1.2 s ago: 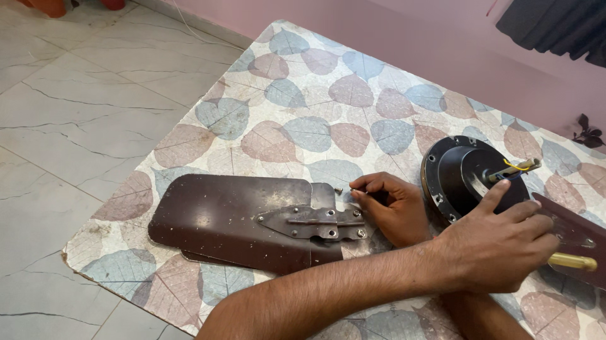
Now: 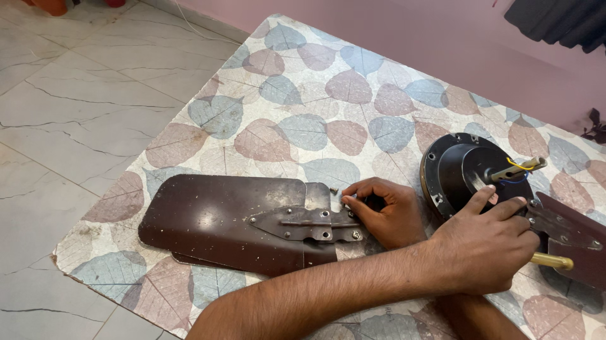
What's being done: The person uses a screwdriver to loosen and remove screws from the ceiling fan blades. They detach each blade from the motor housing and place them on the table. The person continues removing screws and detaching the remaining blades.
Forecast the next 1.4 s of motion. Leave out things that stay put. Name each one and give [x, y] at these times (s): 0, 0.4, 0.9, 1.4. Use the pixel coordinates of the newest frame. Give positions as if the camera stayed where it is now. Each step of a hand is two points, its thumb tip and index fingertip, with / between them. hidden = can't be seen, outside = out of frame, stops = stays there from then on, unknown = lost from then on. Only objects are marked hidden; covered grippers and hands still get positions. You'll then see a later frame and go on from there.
yellow-handled screwdriver: [549, 261] [550, 261] [549, 258] [541, 246]
left hand: [510, 254]/[515, 243] [511, 255]/[516, 243] [509, 253]/[513, 242] [512, 244]/[505, 236]
right hand: [346, 200]/[353, 201] [347, 200]/[353, 203] [352, 195]/[354, 195] [364, 196]/[376, 192]

